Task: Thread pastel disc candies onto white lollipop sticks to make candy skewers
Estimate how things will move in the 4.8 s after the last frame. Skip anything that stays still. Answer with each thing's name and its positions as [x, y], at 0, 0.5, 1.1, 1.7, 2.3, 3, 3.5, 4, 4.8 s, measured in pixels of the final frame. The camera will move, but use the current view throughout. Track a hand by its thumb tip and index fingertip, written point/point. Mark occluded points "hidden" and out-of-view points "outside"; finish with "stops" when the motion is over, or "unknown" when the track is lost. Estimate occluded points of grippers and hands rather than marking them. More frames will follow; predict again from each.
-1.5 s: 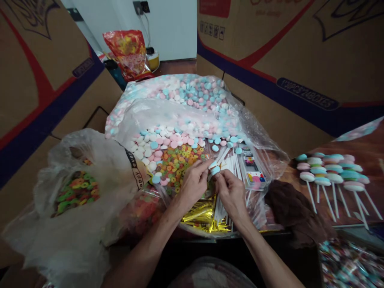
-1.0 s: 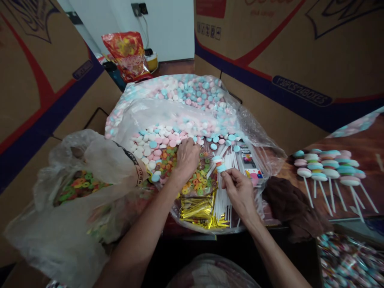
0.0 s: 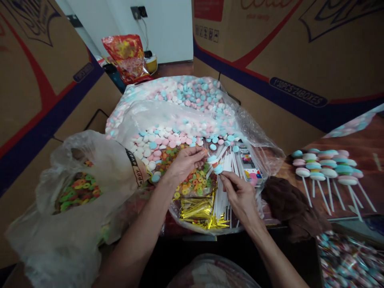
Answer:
candy skewer with blue discs and orange ring: [217, 167] [218, 171] [220, 165] [228, 163] [227, 164] [217, 171] [217, 172] [215, 171] [212, 169]
orange gummy ring: [205, 152] [208, 160] [214, 156] [225, 156] [222, 156] [211, 162] stops
blue disc candy: hidden hidden hidden hidden [213, 144] [205, 155] [205, 155] [205, 156] [209, 161]
left hand: [209, 151]/[209, 152] [211, 161]/[210, 161] [214, 150]/[215, 158] [213, 142]/[217, 141] [213, 147]/[215, 141] [209, 158]/[208, 151] [205, 156]/[207, 151] [205, 157]/[207, 152] [208, 159]/[212, 156]
right hand: [223, 177]/[218, 175] [227, 181]/[220, 179] [226, 173]/[225, 181] [231, 173]/[229, 179] [230, 172]/[228, 179] [222, 179]/[220, 185] [223, 180]/[221, 185] [221, 180]/[220, 186] [218, 176]/[217, 185]

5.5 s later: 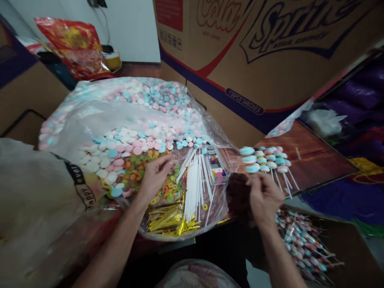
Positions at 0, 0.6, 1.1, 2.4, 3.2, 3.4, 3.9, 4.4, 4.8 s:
candy skewer with blue discs and orange ring: [251, 163] [277, 159] stops
blue disc candy: [247, 150] [274, 148] stops
white lollipop stick: hidden hidden hidden [200, 176] [192, 171] [189, 177] [184, 179] [179, 181] [184, 176]
blue disc candy: hidden hidden hidden [184, 144] [183, 168] [176, 163] [177, 165] [175, 173] [183, 174]
left hand: [176, 161]/[175, 155] [176, 164]/[180, 161] [178, 148]/[182, 147] [183, 146]/[188, 142] [187, 172]/[186, 162] [180, 164]/[179, 158] [177, 169]/[179, 159] [174, 177]/[180, 169] [166, 163]/[174, 160]
right hand: [254, 175]/[249, 179] [239, 171]/[238, 167] [199, 181]/[196, 177] [200, 177]/[199, 178] [194, 169]/[189, 173] [191, 180]/[185, 180] [186, 185]/[183, 190] [179, 183]/[181, 195] [184, 179]/[188, 191]

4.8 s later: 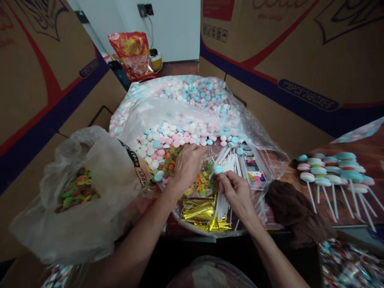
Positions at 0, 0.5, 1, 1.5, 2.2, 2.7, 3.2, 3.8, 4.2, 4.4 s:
blue disc candy: [218, 170] [217, 171] [218, 168] [214, 167] [215, 166] [211, 169] [210, 169] [215, 167] stops
green gummy ring: hidden hidden [207, 152] [204, 153] [208, 156] [201, 153] [203, 155] [211, 161] [214, 162] [214, 163]
left hand: [201, 156]/[208, 154] [203, 154]/[206, 156] [205, 152]/[208, 152] [205, 154]/[205, 153] [210, 158]/[210, 158] [203, 152]/[202, 149] [206, 154]/[202, 151] [208, 152]/[207, 146] [196, 145]/[199, 143] [197, 144]/[200, 144]
right hand: [219, 174]/[222, 187] [219, 176]/[221, 189] [221, 176]/[216, 177] [217, 178]/[212, 175] [217, 175]/[215, 185] [215, 178]/[214, 187] [215, 178]/[215, 187] [216, 171]/[217, 183] stops

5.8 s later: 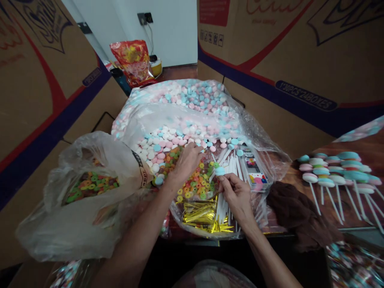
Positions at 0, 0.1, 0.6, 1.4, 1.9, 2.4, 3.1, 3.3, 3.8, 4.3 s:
pale pink disc candy: hidden [201, 152] [203, 151] [204, 159] [210, 166] [219, 165] [222, 163] [219, 163] [211, 167] [211, 167]
yellow-green gummy ring: hidden hidden hidden hidden hidden hidden [212, 159] [208, 155] stops
left hand: [202, 153]/[204, 153] [202, 155]/[205, 152] [204, 155]/[205, 148] [204, 161]/[208, 157] [207, 170]/[217, 162] [200, 155]/[205, 155] [211, 161]/[216, 161] [211, 155]/[211, 154] [207, 157]/[207, 154] [208, 157]/[208, 156]

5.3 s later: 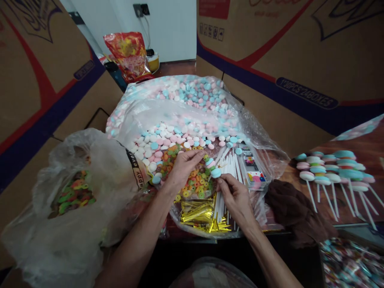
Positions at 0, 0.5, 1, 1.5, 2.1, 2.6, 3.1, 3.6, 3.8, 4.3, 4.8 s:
white lollipop stick: [216, 173] [220, 170] [235, 165] [237, 164] [231, 168] [219, 174] [220, 173] [217, 172] [217, 172] [216, 168] [355, 169]
blue disc candy: [216, 173] [220, 170] [235, 165] [237, 164] [231, 168] [219, 174] [220, 173] [217, 172] [217, 173] [216, 168] [353, 167]
pale pink disc candy: [211, 163] [217, 164] [232, 159] [232, 158] [226, 159] [214, 164] [214, 165] [213, 164] [214, 166] [211, 162] hidden
yellow-green gummy ring: [206, 158] [215, 161] [230, 155] [230, 154] [224, 155] [211, 160] [211, 161] [211, 160] hidden hidden hidden
pink disc candy: hidden hidden hidden hidden [209, 150] [204, 151] [206, 152] [208, 155] [211, 157] [208, 155] [340, 144]
left hand: [208, 154]/[208, 153] [218, 156]/[216, 158] [211, 146]/[216, 147] [224, 148]/[228, 150] [215, 149]/[213, 152] [209, 151]/[206, 147] [209, 151]/[207, 147] [206, 156]/[212, 150] [210, 158]/[216, 153] [206, 154]/[206, 147] [181, 151]/[183, 149]
right hand: [219, 179]/[215, 183] [221, 174]/[220, 185] [236, 170]/[235, 181] [238, 171]/[236, 180] [232, 173]/[231, 183] [223, 178]/[223, 189] [223, 178]/[223, 188] [219, 176]/[219, 188] [218, 176]/[218, 188] [220, 175]/[216, 182] [352, 178]/[339, 182]

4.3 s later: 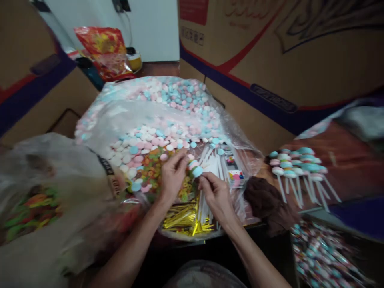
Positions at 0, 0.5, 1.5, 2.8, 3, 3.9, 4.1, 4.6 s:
white lollipop stick: [197, 171] [309, 164] [300, 172] stops
blue disc candy: [197, 171] [308, 163] [298, 170] stops
pink disc candy: [190, 158] [300, 144] hidden hidden hidden hidden hidden hidden
pink disc candy: hidden hidden [198, 152] [194, 162] [191, 166] [203, 173] [201, 173] [196, 172]
white lollipop stick: hidden hidden [217, 170] [200, 174] [197, 176] [204, 176] [202, 176] [197, 175]
left hand: [188, 157]/[188, 150] [163, 155]/[165, 152] [195, 153]/[201, 151] [195, 165]/[197, 158] [191, 168]/[194, 161] [187, 157]/[193, 159] [191, 153]/[194, 153] [192, 159]/[193, 156]
right hand: [202, 177]/[198, 185] [309, 171]/[301, 176] [217, 180]/[214, 171] [201, 178]/[200, 186] [198, 179]/[199, 189] [204, 178]/[203, 185] [204, 178]/[201, 183] [199, 177]/[196, 183]

